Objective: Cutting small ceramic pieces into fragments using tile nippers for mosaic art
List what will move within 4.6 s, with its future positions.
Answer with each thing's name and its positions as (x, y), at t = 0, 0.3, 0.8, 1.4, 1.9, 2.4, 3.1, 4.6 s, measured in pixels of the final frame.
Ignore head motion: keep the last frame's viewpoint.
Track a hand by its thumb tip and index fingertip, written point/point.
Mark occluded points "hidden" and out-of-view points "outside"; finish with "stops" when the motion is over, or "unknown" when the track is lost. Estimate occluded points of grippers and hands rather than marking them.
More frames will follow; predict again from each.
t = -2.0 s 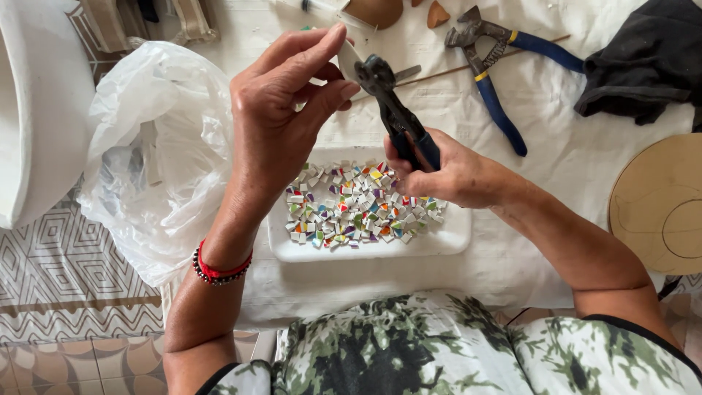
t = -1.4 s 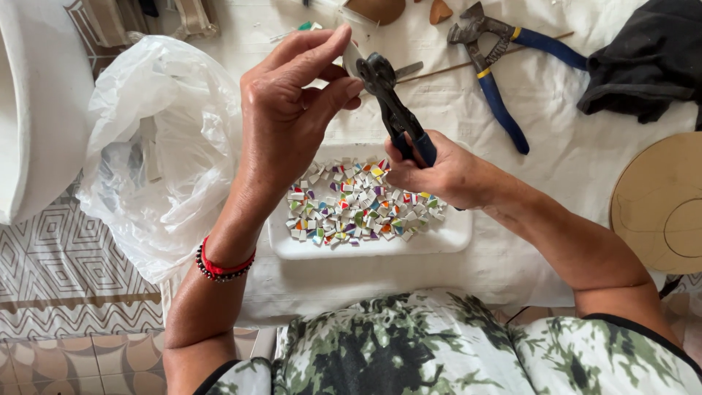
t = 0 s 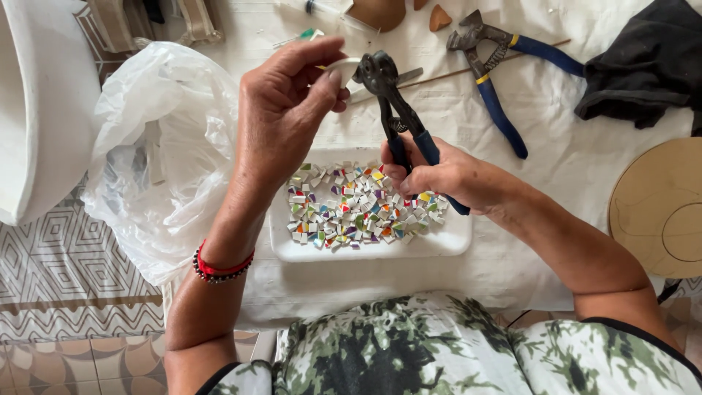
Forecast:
wheeled tile nippers with blue handles: (403, 118) (398, 123) (395, 123) (392, 129) (389, 132) (386, 131) (389, 131) (413, 106)
white ceramic shard: (344, 67) (348, 67) (348, 77) (352, 83) (348, 80) (345, 83) (345, 87) (327, 59)
left hand: (340, 71)/(344, 44) (348, 73)/(348, 53) (348, 77)/(357, 70) (353, 82)/(361, 77) (346, 79)/(353, 74) (342, 81)/(352, 78) (342, 82)/(352, 78) (325, 57)/(326, 48)
right hand: (408, 188)/(389, 166) (407, 193)/(392, 172) (388, 178)/(391, 173) (381, 178)/(389, 180) (396, 197)/(383, 182) (389, 192)/(385, 185) (370, 185)/(402, 181) (423, 168)/(397, 144)

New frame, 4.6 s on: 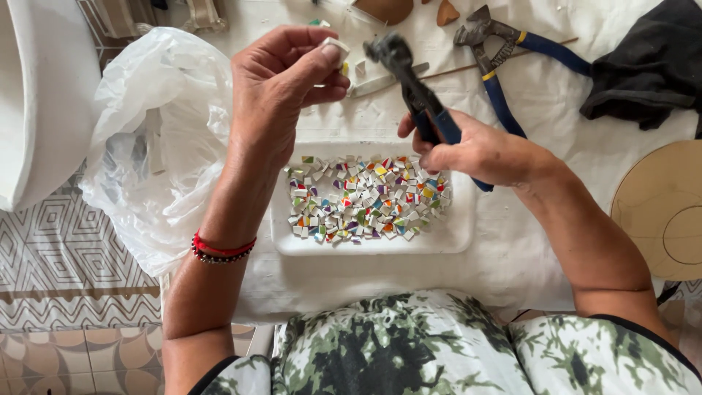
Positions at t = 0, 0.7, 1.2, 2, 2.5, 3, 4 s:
wheeled tile nippers with blue handles: (420, 101) (419, 103) (411, 112) (404, 112) (401, 117) stops
white ceramic shard: (336, 49) (339, 47) (351, 54) (347, 58) stops
left hand: (333, 47)/(335, 39) (340, 50)/(347, 28) (353, 62)/(353, 40) (351, 71)/(350, 46) (349, 72)/(350, 49) stops
right hand: (428, 164)/(402, 139) (423, 162)/(399, 137) (417, 173)/(392, 150) (410, 168)/(403, 162) (404, 174)/(408, 165) (409, 184)/(393, 172) (412, 181)/(395, 167)

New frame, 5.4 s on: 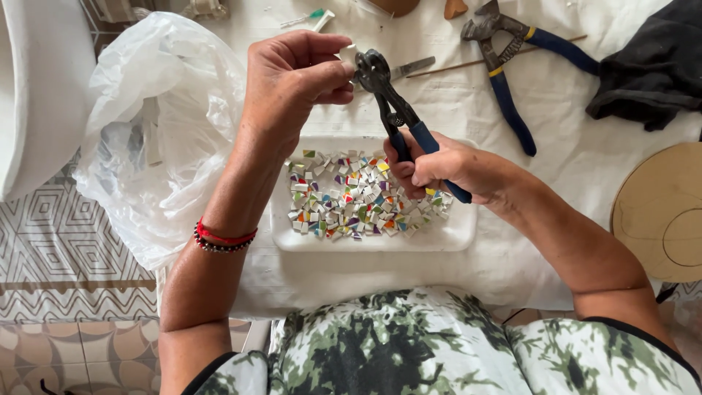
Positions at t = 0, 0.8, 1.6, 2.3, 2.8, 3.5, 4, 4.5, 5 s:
wheeled tile nippers with blue handles: (400, 113) (400, 106) (425, 84) (413, 97) (410, 104) stops
white ceramic shard: (348, 56) (350, 63) (339, 41) (353, 45) (360, 56) (362, 56) (362, 54) (367, 47) (364, 53)
left hand: (351, 68)/(351, 47) (354, 71)/(356, 55) (347, 50)/(344, 39) (353, 53)/(355, 36) (356, 60)/(358, 20) (361, 57)/(365, 50) (362, 54)/(365, 47) (368, 63)/(362, 45) (365, 64)/(358, 55)
right hand: (423, 184)/(399, 165) (404, 172)/(410, 153) (424, 150)/(425, 139) (418, 162)/(412, 150) (419, 171)/(404, 156) (416, 171)/(405, 158) (416, 170)/(409, 153) (422, 173)/(409, 154) (424, 177)/(407, 159)

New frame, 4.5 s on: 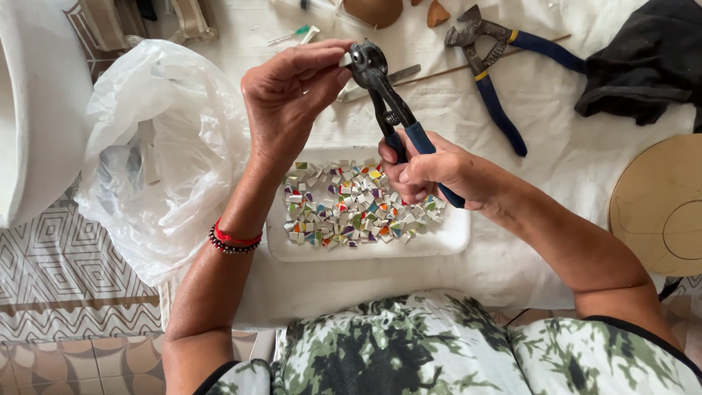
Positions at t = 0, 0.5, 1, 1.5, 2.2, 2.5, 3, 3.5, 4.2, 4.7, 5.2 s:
wheeled tile nippers with blue handles: (395, 112) (392, 116) (392, 119) (395, 115) outside (482, 48) (446, 77) (429, 90) (415, 107) (413, 111) (408, 111)
white ceramic shard: (346, 60) (344, 66) (344, 69) (345, 64) (372, 34) (387, 18) (364, 58) (362, 53) (362, 56) stops
left hand: (348, 76)/(340, 59) (346, 76)/(338, 69) (349, 76)/(340, 74) (350, 69)/(341, 64) outside/(346, 16) (396, 30)/(390, 8) (367, 73)/(350, 24) (359, 62)/(360, 46) (360, 67)/(358, 50) (361, 67)/(361, 60) (360, 67)/(362, 58)
right hand: (408, 179)/(396, 161) (410, 184)/(394, 166) (402, 183)/(398, 166) (404, 177)/(400, 161) (497, 11)/(471, 9) (482, 124)/(462, 106) (449, 149)/(436, 132) (436, 164)/(421, 147) (430, 179)/(405, 160) (428, 181)/(404, 163) (416, 175)/(408, 161)

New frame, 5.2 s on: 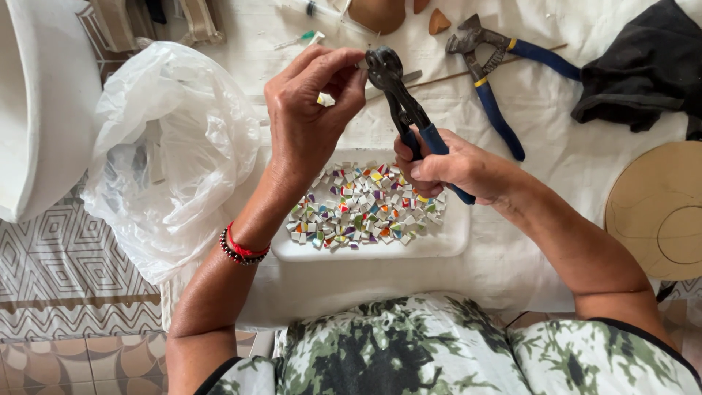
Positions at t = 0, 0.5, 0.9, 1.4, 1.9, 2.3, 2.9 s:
wheeled tile nippers with blue handles: (409, 113) (407, 114) (407, 112) (409, 115) (444, 85) (449, 90) (457, 83)
left hand: (363, 69)/(365, 60) (361, 69)/(365, 64) (362, 70)/(365, 64) (361, 67)/(362, 56) (319, 55)/(307, 59) (316, 128)/(342, 134) (318, 95)/(322, 84)
right hand: (416, 175)/(409, 162) (414, 176)/(414, 162) (405, 176)/(415, 162) (418, 181)/(406, 165) (444, 152)/(419, 128) (443, 156)/(428, 136) (454, 131)/(468, 67)

